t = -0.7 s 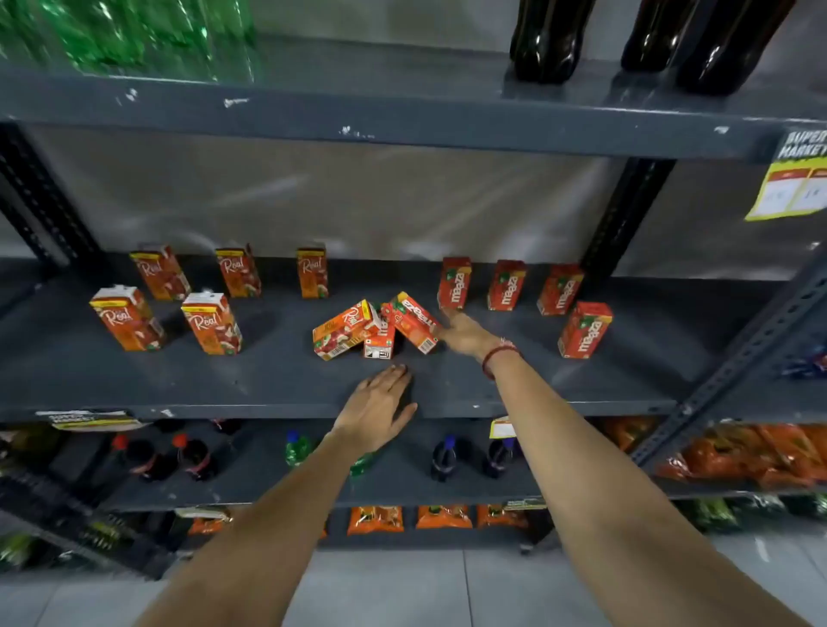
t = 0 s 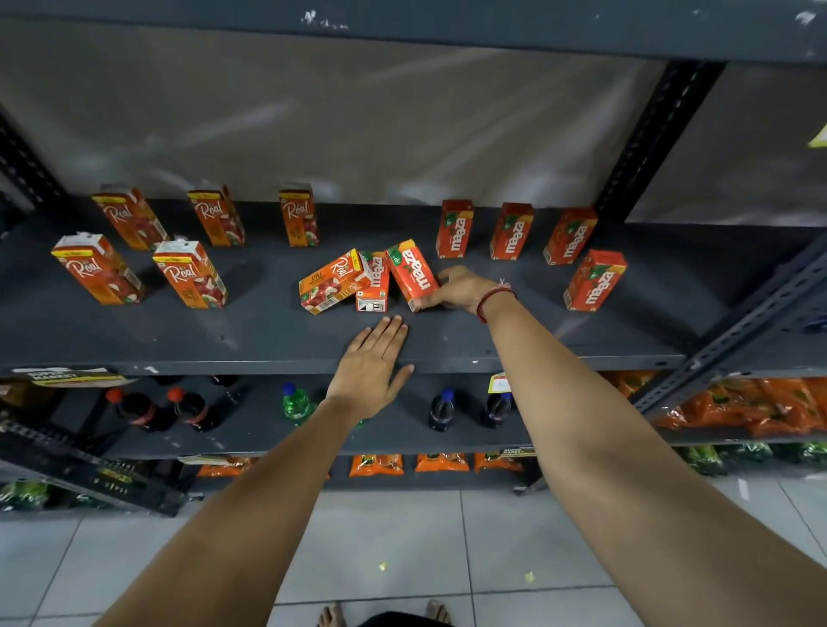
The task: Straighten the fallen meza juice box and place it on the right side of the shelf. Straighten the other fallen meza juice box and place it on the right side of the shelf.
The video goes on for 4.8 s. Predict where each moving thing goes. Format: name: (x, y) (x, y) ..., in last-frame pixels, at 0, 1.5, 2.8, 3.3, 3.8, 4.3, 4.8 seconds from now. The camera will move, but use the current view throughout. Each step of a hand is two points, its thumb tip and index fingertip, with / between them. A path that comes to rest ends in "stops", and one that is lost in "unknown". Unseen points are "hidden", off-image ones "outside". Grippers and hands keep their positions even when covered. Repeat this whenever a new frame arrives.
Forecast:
red Maaza juice box: (413, 274) (529, 280) stops
red Maaza juice box: (373, 282) (373, 282) (370, 275) (383, 265) (365, 291) (412, 286) (470, 278)
left hand: (410, 362)/(402, 322) (413, 362)/(399, 328) (363, 364)/(349, 331) (363, 366)/(349, 331) (364, 364)/(347, 334) stops
right hand: (408, 309)/(423, 291) (512, 311)/(535, 295) (348, 291)/(370, 286) (357, 296)/(378, 296) (350, 329)/(372, 310) (400, 319)/(422, 295) (456, 306)/(474, 286)

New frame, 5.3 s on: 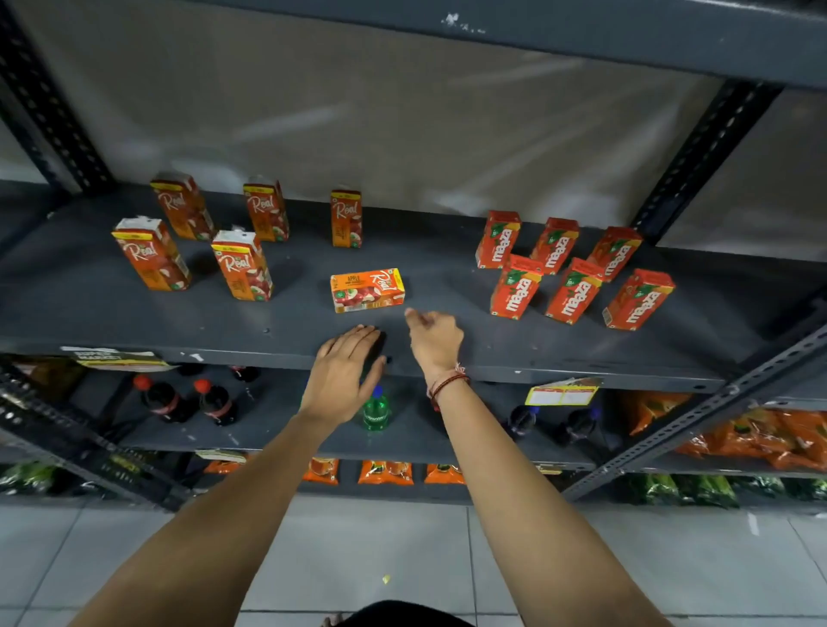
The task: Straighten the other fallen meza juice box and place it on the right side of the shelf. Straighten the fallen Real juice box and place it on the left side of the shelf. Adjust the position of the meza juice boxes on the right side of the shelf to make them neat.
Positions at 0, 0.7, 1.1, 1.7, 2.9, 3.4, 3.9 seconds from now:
orange Real juice box: (367, 290) (363, 273) (340, 282) (366, 265) (334, 272) stops
left hand: (383, 357)/(375, 336) (320, 340)/(305, 319) (320, 336)/(305, 322) (319, 335)/(305, 323) (403, 325)/(395, 304) (529, 310)/(490, 285) (532, 312)/(500, 308)
right hand: (407, 310)/(409, 330) (327, 271)/(382, 285) (313, 308)/(353, 290) (341, 290)/(375, 266) (476, 315)/(491, 308) (543, 309)/(580, 304) (544, 317)/(566, 308)

